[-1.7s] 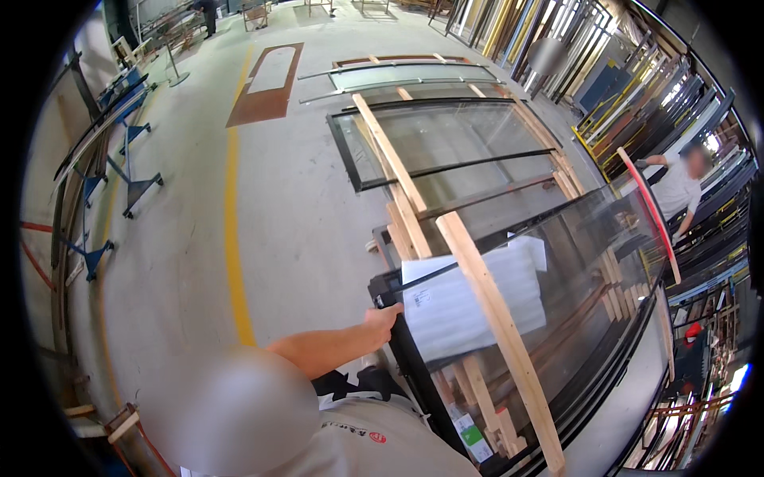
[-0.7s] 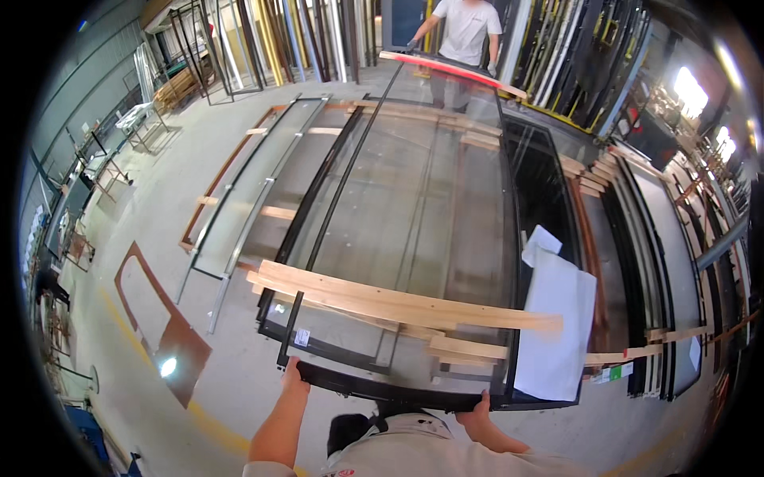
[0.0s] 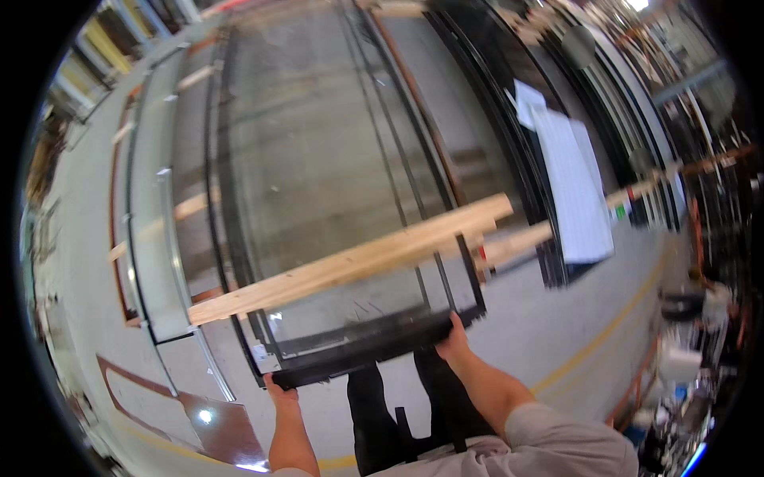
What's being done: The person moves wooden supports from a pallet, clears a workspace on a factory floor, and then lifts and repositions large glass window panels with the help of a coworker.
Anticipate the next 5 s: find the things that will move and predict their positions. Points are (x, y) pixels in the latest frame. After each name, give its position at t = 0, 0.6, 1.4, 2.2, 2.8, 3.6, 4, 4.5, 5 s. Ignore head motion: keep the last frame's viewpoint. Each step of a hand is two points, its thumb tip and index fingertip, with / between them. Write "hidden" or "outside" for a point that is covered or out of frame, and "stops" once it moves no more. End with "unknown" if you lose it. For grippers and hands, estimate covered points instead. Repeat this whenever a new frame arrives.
black-framed clear glass panel: (322, 167) (343, 201) (315, 266) stops
left hand: (267, 373)/(273, 372) (262, 364)/(272, 362) (354, 358)/(350, 372) (512, 421)/(511, 420) outside outside outside outside outside
right hand: (452, 314)/(438, 314) (424, 314)/(420, 318) (454, 430)/(448, 429) outside outside outside outside outside outside

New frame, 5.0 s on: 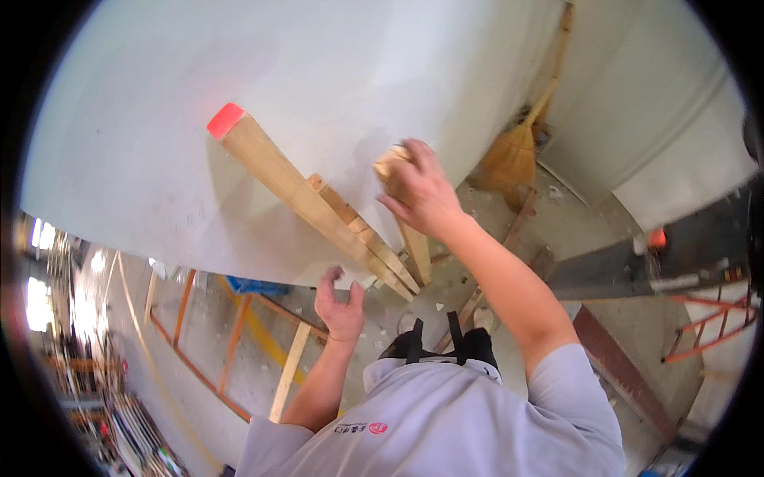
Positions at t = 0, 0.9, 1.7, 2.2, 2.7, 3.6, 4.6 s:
red-tipped wooden beam: (313, 205) (323, 464) outside outside hidden hidden outside
plain wooden beam: (406, 215) (473, 308) outside hidden hidden hidden hidden
left hand: (359, 286)/(344, 271) (358, 450)/(336, 449) outside outside outside unknown
right hand: (390, 196)/(395, 165) (486, 306)/(487, 271) outside outside outside unknown

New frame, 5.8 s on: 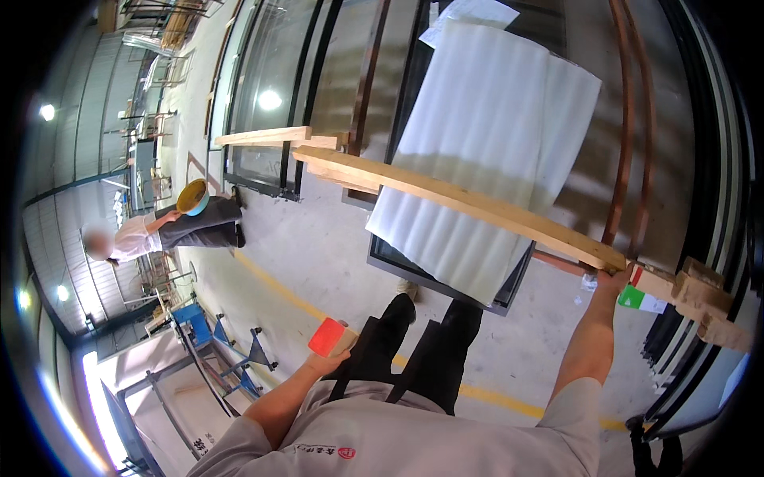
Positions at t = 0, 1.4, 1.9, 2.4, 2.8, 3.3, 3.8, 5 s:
red-tipped wooden beam: (332, 346) (353, 341) (282, 353) (289, 401) (230, 367) hidden hidden outside
left hand: (347, 356)/(345, 343) (357, 350)/(351, 327) (331, 360)/(333, 335) (296, 475)/(308, 475) (270, 424)/(281, 424) (295, 295)/(295, 293) (301, 331)/(305, 324) (442, 389)/(438, 386)
right hand: (634, 262)/(626, 253) (388, 244)/(404, 261) (267, 415)/(274, 357) outside outside (557, 197)/(583, 205) unknown

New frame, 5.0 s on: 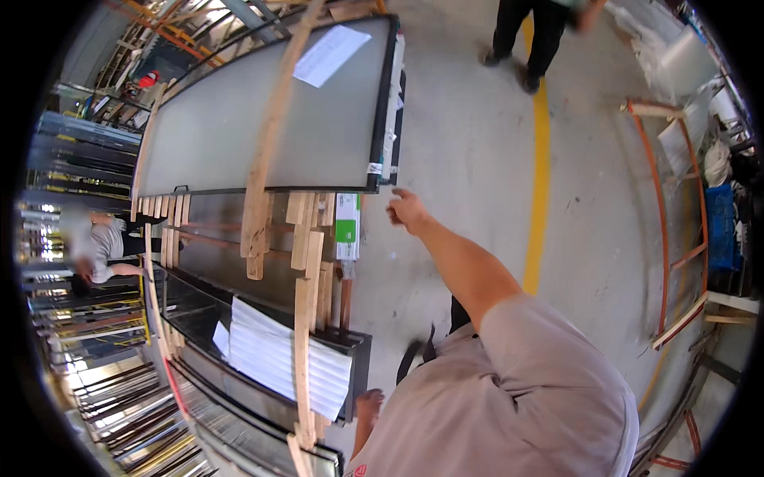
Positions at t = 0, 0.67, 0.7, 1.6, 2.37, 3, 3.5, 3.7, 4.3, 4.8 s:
black-framed frosted glass panel: (245, 125) (245, 125) (245, 125) (245, 125) (245, 125) (245, 125) (256, 118) (257, 119) (274, 110) (271, 112)
left hand: (375, 395)/(380, 395) (366, 393)/(368, 392) (365, 391)/(366, 390) (384, 398)/(385, 399) (408, 380)/(413, 377) (390, 313)/(395, 311) (361, 211)/(371, 213) (363, 212)/(374, 211) (366, 228)/(378, 230) (364, 234)/(376, 236)
right hand: (391, 206)/(390, 192) (374, 168)/(364, 178) (374, 170)/(365, 178) (371, 189)/(369, 187) (399, 174)/(404, 182) (431, 200)/(434, 202) (540, 183)/(543, 188) (507, 133)/(509, 139) (395, 37)/(394, 50) (395, 43)/(393, 56)

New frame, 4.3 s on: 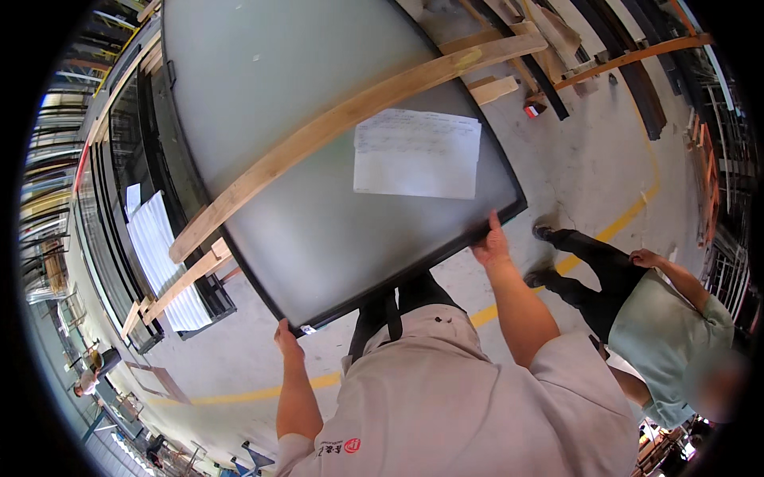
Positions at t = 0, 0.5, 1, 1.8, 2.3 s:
black-framed frosted glass panel: (316, 113) (317, 100) (281, 80) (160, 176) (128, 218)
left hand: (281, 321)/(289, 321) (279, 311)/(288, 309) (283, 315)/(291, 316) (208, 349)/(217, 346) (190, 359)/(200, 357)
right hand: (497, 211)/(479, 213) (490, 207)/(473, 208) (501, 197)/(482, 198) (386, 261)/(366, 267) (294, 315)/(288, 311)

